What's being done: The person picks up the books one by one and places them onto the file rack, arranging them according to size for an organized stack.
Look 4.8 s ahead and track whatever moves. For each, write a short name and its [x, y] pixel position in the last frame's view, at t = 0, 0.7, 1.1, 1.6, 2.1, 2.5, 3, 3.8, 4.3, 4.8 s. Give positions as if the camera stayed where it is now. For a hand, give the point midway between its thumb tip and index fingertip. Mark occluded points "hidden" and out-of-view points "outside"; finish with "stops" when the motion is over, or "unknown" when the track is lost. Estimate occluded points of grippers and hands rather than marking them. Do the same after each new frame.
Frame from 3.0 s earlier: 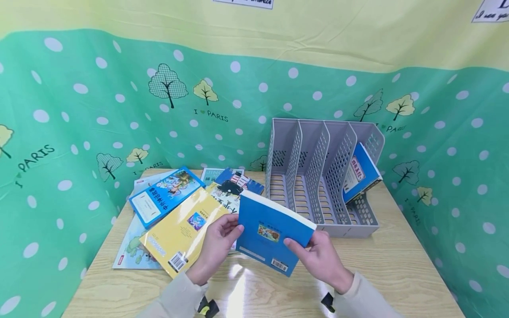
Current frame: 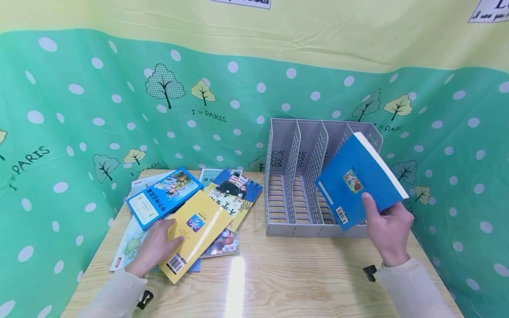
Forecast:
blue book with a small picture on its back: [359, 182] [356, 181] [348, 179] [343, 174] [335, 170] [332, 169] [329, 170] stops
yellow book with a small purple picture: [190, 233] [191, 233] [191, 233] [190, 234] [191, 234] [190, 236] [191, 240] [196, 241] [206, 235] [217, 230]
left hand: [172, 231] [170, 230] [170, 229] [170, 228] [169, 227] [166, 228] [166, 232] [170, 228] [178, 227] [188, 224]
right hand: [370, 190] [368, 187] [357, 182] [347, 175] [336, 173] [329, 175] [322, 175] [320, 179] [322, 185] [324, 191]

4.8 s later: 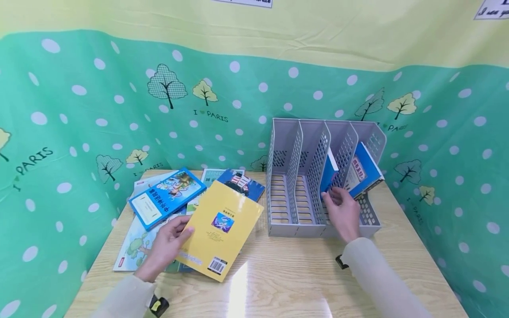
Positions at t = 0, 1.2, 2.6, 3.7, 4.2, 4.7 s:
yellow book with a small purple picture: [220, 231] [238, 222] [260, 228] [266, 234] stops
left hand: [190, 224] [207, 219] [229, 225] [235, 230] [236, 231] [236, 236]
right hand: [327, 191] [309, 206] [288, 218] [281, 226] [279, 229] [275, 238]

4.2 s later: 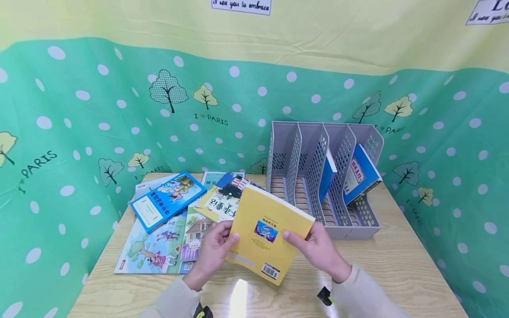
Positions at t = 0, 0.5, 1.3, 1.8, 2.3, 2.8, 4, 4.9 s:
yellow book with a small purple picture: [267, 234] [269, 236] [278, 230] [289, 224] [302, 217] [315, 214] [362, 204] [372, 195]
left hand: [236, 232] [237, 237] [235, 236] [233, 236] [227, 234] [216, 228] [203, 210] [204, 209]
right hand: [278, 230] [275, 238] [286, 233] [296, 228] [311, 221] [324, 219] [376, 208] [385, 197]

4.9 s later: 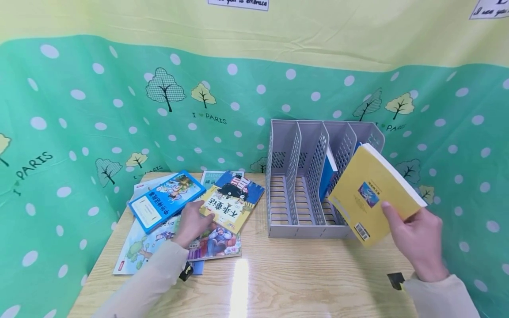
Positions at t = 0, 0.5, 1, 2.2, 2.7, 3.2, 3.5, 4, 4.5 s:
yellow book with a small purple picture: [373, 194] [363, 184] [356, 179] [345, 166] [341, 165] [339, 165] stops
left hand: [203, 209] [204, 210] [207, 210] [207, 211] [208, 213] [205, 213] [206, 212] [209, 215] [210, 218]
right hand: [387, 196] [374, 188] [365, 180] [348, 169] [343, 168] [339, 168] stops

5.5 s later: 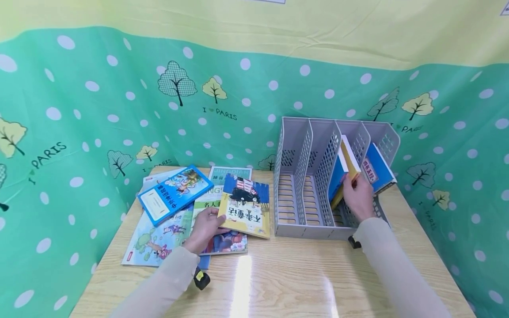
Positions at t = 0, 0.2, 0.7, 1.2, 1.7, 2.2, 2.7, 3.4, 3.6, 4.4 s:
yellow and navy book with a ship illustration: [244, 205] [244, 205] [241, 205] [238, 206] [241, 206] [245, 210] [252, 217] [260, 225] [262, 227] [267, 231]
left hand: [220, 216] [220, 215] [215, 213] [211, 213] [209, 215] [211, 217] [218, 221] [225, 225] [225, 227] [227, 222]
right hand: [347, 173] [348, 177] [354, 190] [342, 199] [313, 213] [283, 232] [277, 239] [275, 239] [275, 240] [280, 246]

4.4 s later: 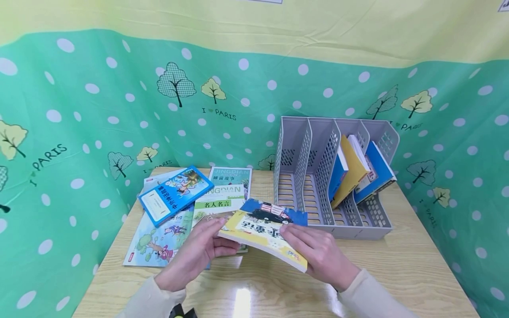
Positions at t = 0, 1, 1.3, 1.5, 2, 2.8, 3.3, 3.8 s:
yellow and navy book with a ship illustration: [266, 230] [312, 209] [325, 195] [330, 189] [339, 182] [343, 178] [338, 176] [325, 173]
left hand: [227, 221] [216, 224] [207, 226] [201, 226] [180, 221] [146, 210] [148, 207] [148, 205]
right hand: [279, 245] [322, 222] [336, 214] [342, 209] [350, 199] [354, 191] [346, 188] [330, 180]

